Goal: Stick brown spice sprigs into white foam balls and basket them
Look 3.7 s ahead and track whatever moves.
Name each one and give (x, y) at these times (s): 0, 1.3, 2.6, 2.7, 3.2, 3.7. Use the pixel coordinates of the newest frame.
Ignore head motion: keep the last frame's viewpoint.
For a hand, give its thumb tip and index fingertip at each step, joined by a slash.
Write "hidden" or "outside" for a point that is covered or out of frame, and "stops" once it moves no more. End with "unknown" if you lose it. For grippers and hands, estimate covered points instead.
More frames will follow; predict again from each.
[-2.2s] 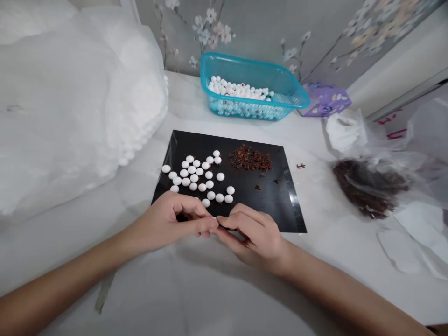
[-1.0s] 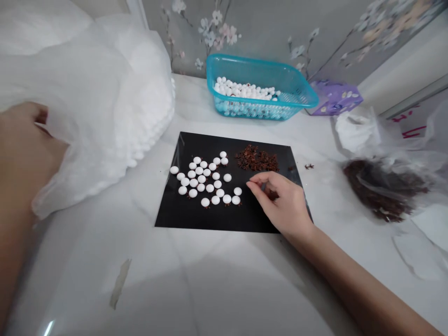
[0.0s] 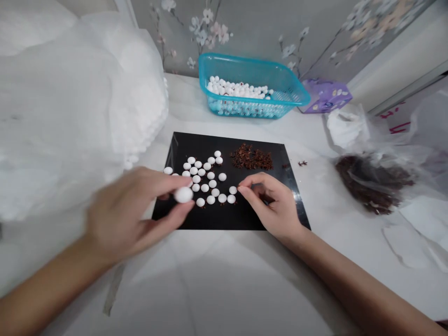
white foam ball: hidden (217, 213) (223, 219) (224, 219) (223, 220) (201, 196)
brown spice sprig: (237, 189) (223, 214) (228, 223) (228, 224) (212, 210) (198, 198)
right hand: (243, 190)/(242, 193) (225, 212)/(227, 216) (225, 231)/(226, 222) (225, 231)/(227, 223) (224, 229)/(227, 225) (249, 184)/(248, 186)

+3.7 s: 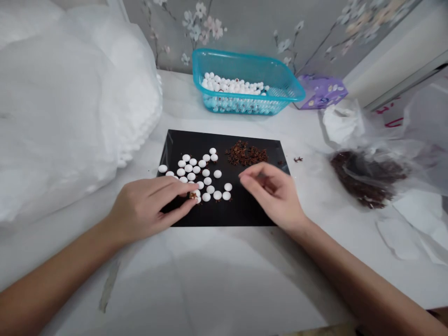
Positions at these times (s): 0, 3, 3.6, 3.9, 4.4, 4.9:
white foam ball: hidden (166, 169) (210, 204) (211, 207) stops
brown spice sprig: hidden (242, 174) (219, 207) (218, 208) (217, 210) hidden
left hand: (188, 200)/(196, 191) (181, 185)/(177, 168) (212, 213)/(209, 205) (211, 215)/(209, 209) (211, 215)/(211, 210) (211, 216)/(211, 213)
right hand: (243, 181)/(243, 182) (247, 175)/(256, 172) (226, 203)/(246, 201) (224, 204)/(243, 205) (223, 210)/(245, 212) (220, 214)/(245, 215)

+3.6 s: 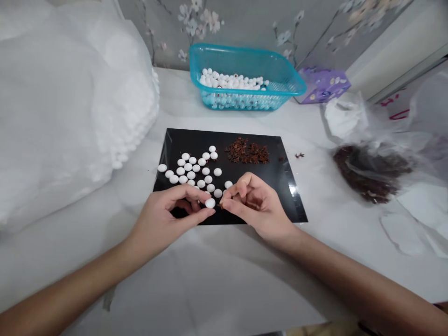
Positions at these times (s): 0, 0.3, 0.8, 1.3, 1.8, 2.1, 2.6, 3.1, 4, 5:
white foam ball: (210, 203) (211, 206) (211, 207) (211, 209) (211, 210) (210, 208) (213, 214) (215, 222) stops
brown spice sprig: (219, 205) (218, 207) (216, 209) hidden hidden hidden hidden hidden hidden (214, 228)
left hand: (212, 211)/(209, 204) (211, 214)/(209, 208) (211, 213)/(211, 209) (211, 215)/(211, 212) (211, 215)/(212, 213) (210, 213)/(212, 213) (210, 216)/(221, 216) (212, 222)/(221, 220) (212, 224)/(220, 221) (210, 228)/(217, 220)
right hand: (226, 201)/(246, 199) (223, 203)/(243, 203) (223, 208)/(245, 211) (220, 213)/(246, 214) (218, 215)/(245, 215) (217, 215)/(234, 209) (215, 231)/(218, 213) (217, 238)/(223, 224) (219, 247)/(222, 221) (219, 247)/(225, 223)

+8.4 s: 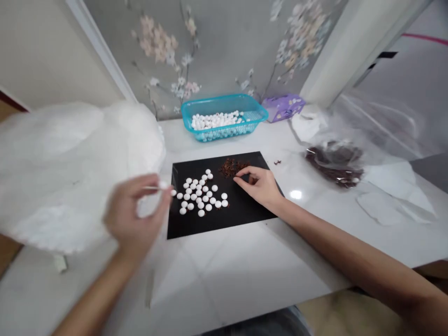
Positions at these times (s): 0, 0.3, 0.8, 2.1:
white foam ball: (163, 185) (229, 199) (222, 188) (225, 185)
left hand: (177, 195)/(172, 187) (228, 205)/(229, 197) (225, 190)/(220, 185) (225, 191)/(221, 181)
right hand: (237, 179)/(239, 179) (237, 173)/(237, 173) (235, 174)/(232, 171) (234, 183)/(233, 187)

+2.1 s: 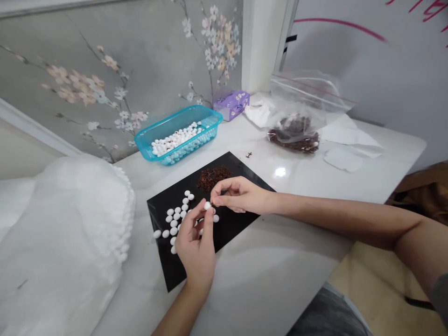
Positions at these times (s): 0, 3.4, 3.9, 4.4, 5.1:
right hand: (213, 201)/(215, 204) (223, 191)/(222, 194) (223, 190)/(222, 193) (217, 190)/(220, 191) (219, 201)/(222, 203)

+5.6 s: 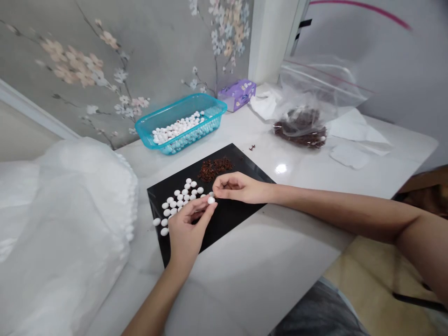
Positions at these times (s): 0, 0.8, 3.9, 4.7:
white foam ball: hidden hidden (154, 186) (211, 200)
left hand: (214, 206)/(209, 199) (217, 210)/(215, 202) (188, 196)/(186, 190) (216, 204)/(211, 197)
right hand: (215, 195)/(218, 197) (217, 203)/(226, 199) (224, 175)/(222, 173) (216, 196)/(221, 190)

